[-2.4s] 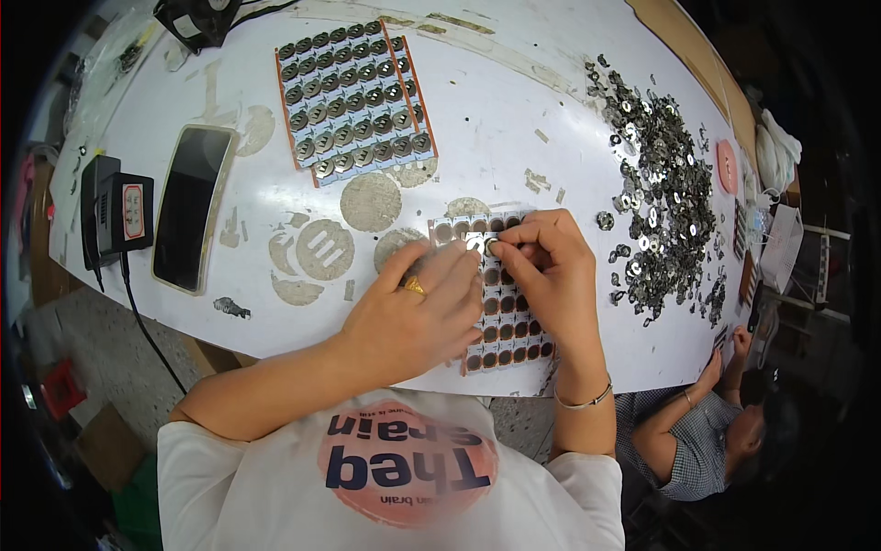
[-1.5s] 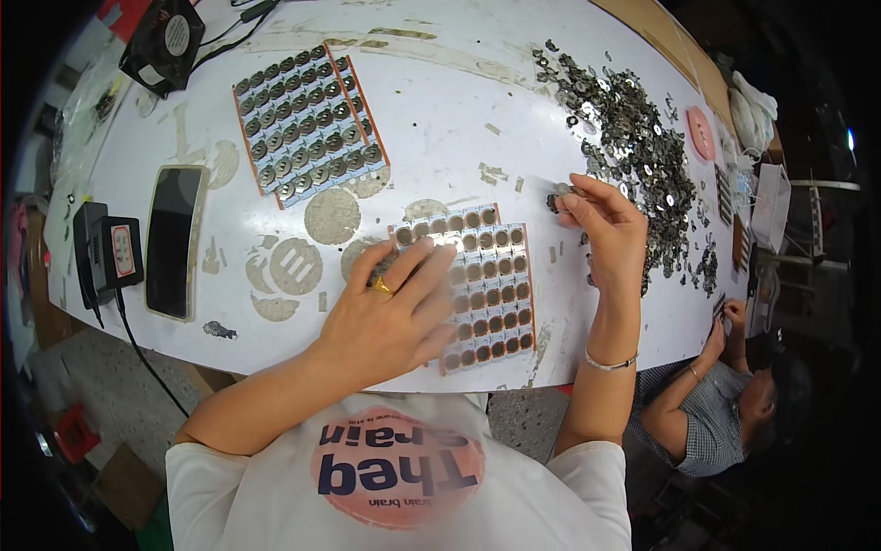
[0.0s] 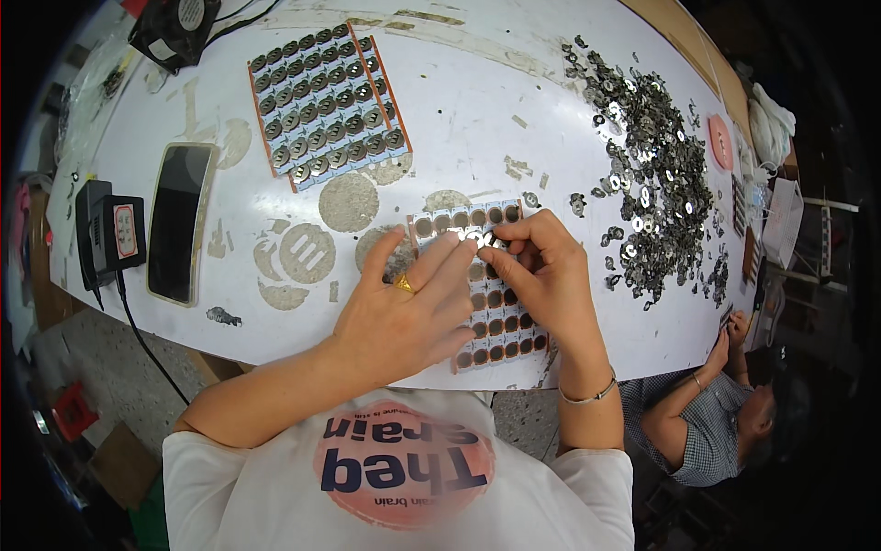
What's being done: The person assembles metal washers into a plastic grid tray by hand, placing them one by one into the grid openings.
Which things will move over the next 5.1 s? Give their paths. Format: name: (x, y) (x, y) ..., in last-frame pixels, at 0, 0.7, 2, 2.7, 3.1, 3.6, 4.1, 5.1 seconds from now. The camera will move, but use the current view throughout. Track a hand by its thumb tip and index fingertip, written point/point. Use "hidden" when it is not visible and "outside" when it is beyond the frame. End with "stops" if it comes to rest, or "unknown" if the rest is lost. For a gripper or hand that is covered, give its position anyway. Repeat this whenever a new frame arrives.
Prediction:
metal washer: hidden hidden (575, 202) (575, 202) (575, 202) (576, 205) (554, 245) (513, 237)
left hand: (459, 336)/(450, 301) (457, 334)/(446, 300) (465, 312)/(472, 276) (473, 350)/(470, 283) (473, 352)/(474, 284) (468, 350)/(468, 280) (491, 315)/(483, 258) (488, 332)/(495, 278)
right hand: (488, 254)/(498, 235) (552, 224)/(529, 181) (525, 247)/(524, 226) (513, 245)/(514, 233) (510, 245)/(517, 234) (585, 222)/(583, 201) (567, 248)/(560, 219) (521, 241)/(521, 231)

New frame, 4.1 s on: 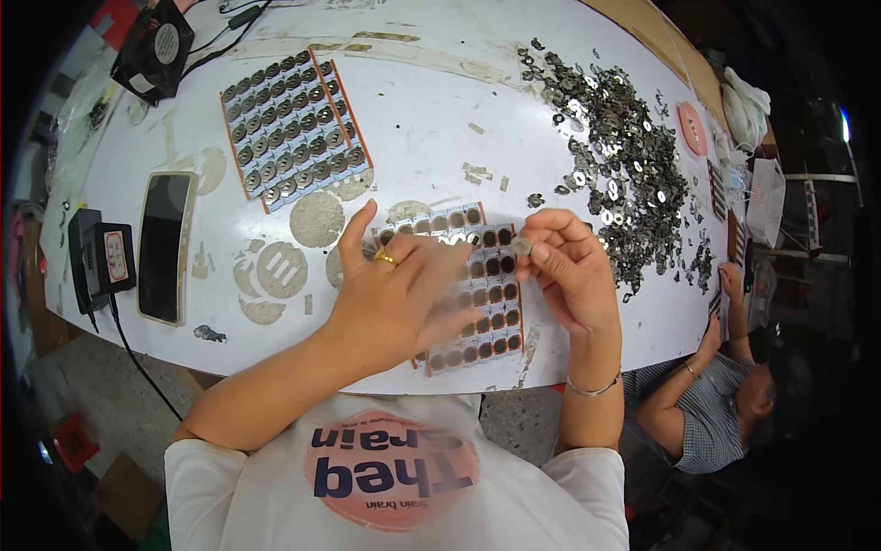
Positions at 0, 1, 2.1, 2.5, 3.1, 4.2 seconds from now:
metal washer: (522, 245) (485, 241) stops
metal washer: (535, 200) (535, 200) (535, 200) (553, 192) (537, 210) (509, 235)
left hand: (467, 319)/(453, 263) (466, 335)/(468, 282) stops
right hand: (535, 247)/(527, 220) (493, 245)/(492, 235) (540, 214)/(549, 186) (559, 196)/(556, 181) (548, 207)/(544, 204) (515, 243)/(521, 222)

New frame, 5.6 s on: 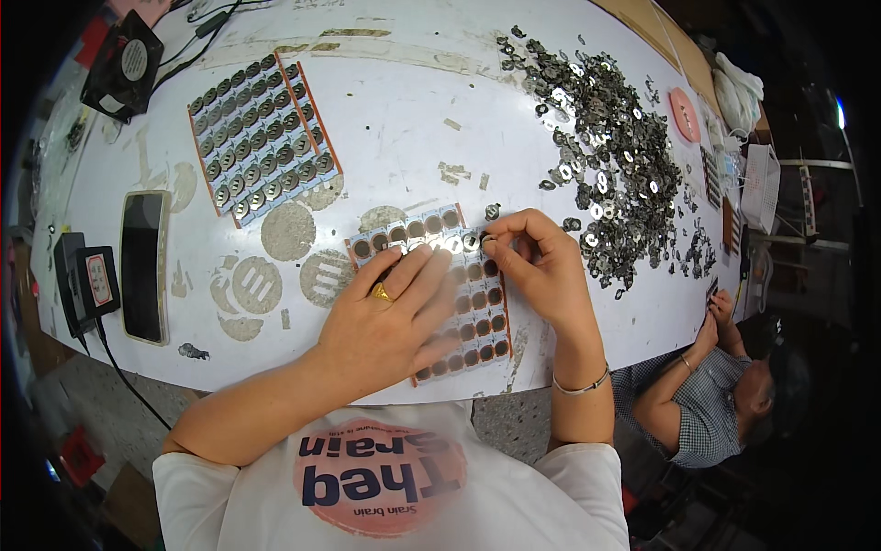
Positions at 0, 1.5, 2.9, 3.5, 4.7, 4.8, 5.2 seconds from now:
metal washer: (491, 212) (430, 270) (411, 281) hidden hidden hidden hidden
metal washer: hidden hidden hidden (440, 288) (421, 282) (419, 281) (426, 278)
left hand: (444, 343)/(443, 287) (414, 343)/(393, 259) (406, 345)/(411, 281) (429, 331)/(427, 300) (418, 356)/(404, 294) stops
right hand: (490, 247)/(490, 239) (436, 276)/(433, 259) (543, 214)/(542, 184) (454, 289)/(438, 269) (436, 287)/(431, 274) (431, 288)/(428, 274) (429, 295)/(436, 273)

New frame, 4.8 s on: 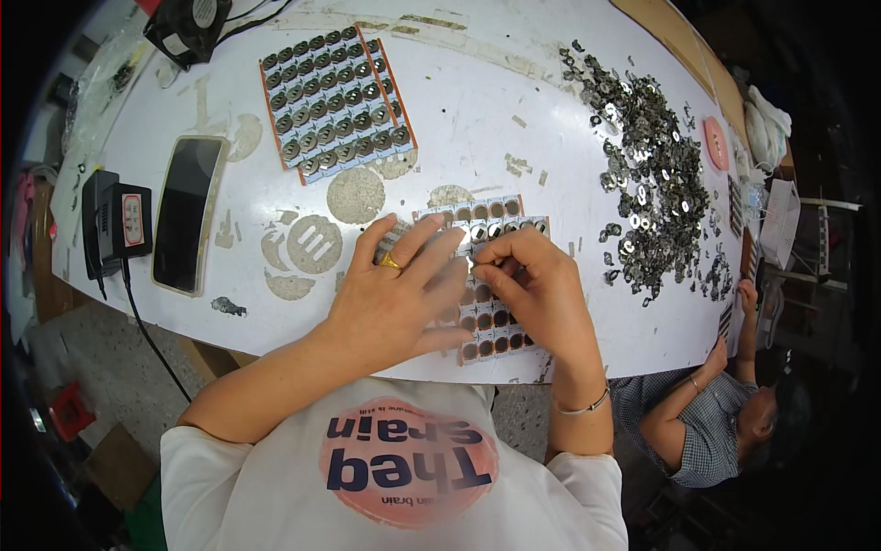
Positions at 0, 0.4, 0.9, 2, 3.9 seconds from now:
left hand: (459, 337)/(453, 275) (459, 335)/(452, 273) (460, 335)/(469, 278) (465, 334)/(473, 275) (466, 338)/(467, 285)
right hand: (482, 271)/(481, 257) (478, 279)/(489, 257) (597, 200)/(591, 176) (570, 206)/(562, 188) (540, 133)/(529, 97)

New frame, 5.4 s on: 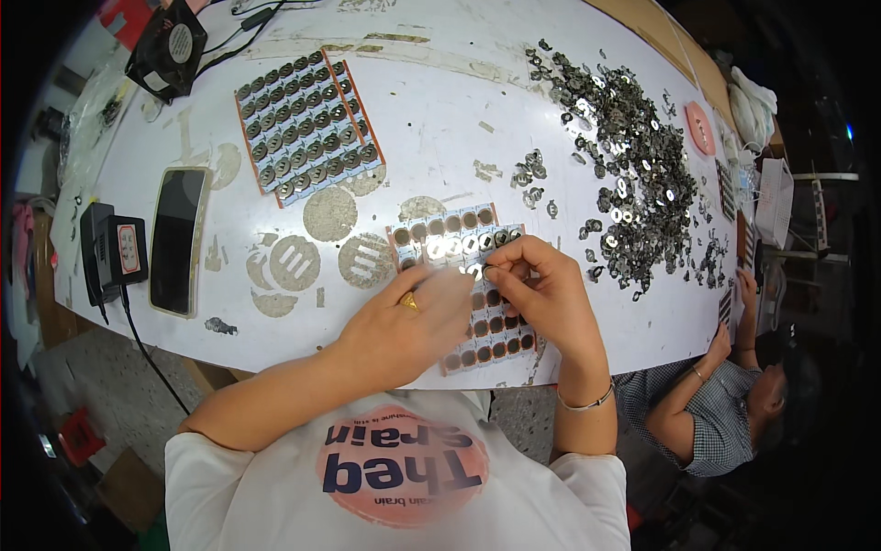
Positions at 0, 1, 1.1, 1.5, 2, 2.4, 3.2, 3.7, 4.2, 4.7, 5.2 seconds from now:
metal washer: hidden hidden hidden hidden (542, 245) (493, 275) (503, 265) (502, 264) (498, 262) (498, 297) (508, 285)
left hand: (453, 342)/(458, 303) (462, 377)/(461, 311) (463, 377)/(462, 311) (460, 375)/(453, 321) (470, 355)/(463, 300) (481, 301)/(475, 290) (461, 329)/(470, 319) (453, 330)/(461, 321) (456, 331)/(461, 318) (473, 312)/(469, 304) (477, 306)/(479, 292)
right hand: (494, 276)/(491, 266) (495, 284)/(503, 273) (494, 284)/(501, 273) (539, 240)/(526, 216) (550, 232)/(543, 208) (501, 275)/(510, 250) (527, 268)/(515, 255) (513, 270)/(505, 255) (505, 276)/(507, 257) (510, 301)/(506, 266) (514, 287)/(510, 272)

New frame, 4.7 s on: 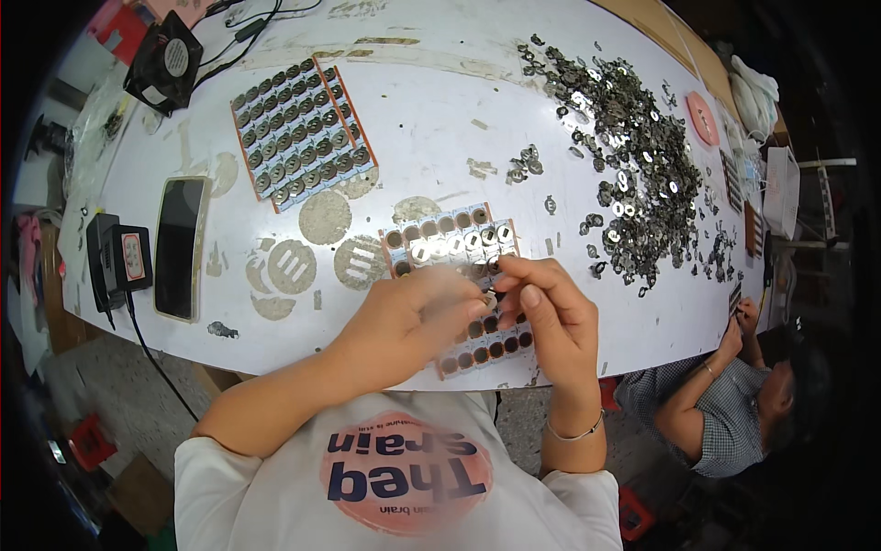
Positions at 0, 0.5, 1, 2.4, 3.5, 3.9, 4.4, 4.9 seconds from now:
metal washer: (490, 296) (501, 284) (498, 263) (491, 254) stops
metal washer: hidden hidden hidden hidden (485, 278) (450, 285) (441, 295) (446, 291)
left hand: (469, 312)/(466, 305) (474, 306)/(476, 292) (472, 338)/(483, 298) (457, 379)/(467, 303) (444, 357)/(438, 272) (446, 355)/(430, 268) stops
right hand: (507, 301)/(501, 265) (512, 286)/(507, 271) (520, 279)/(513, 261) (528, 267)/(528, 249) (498, 278)/(492, 262) (465, 291)/(457, 284) (454, 306)/(446, 295) (456, 299)/(455, 285)

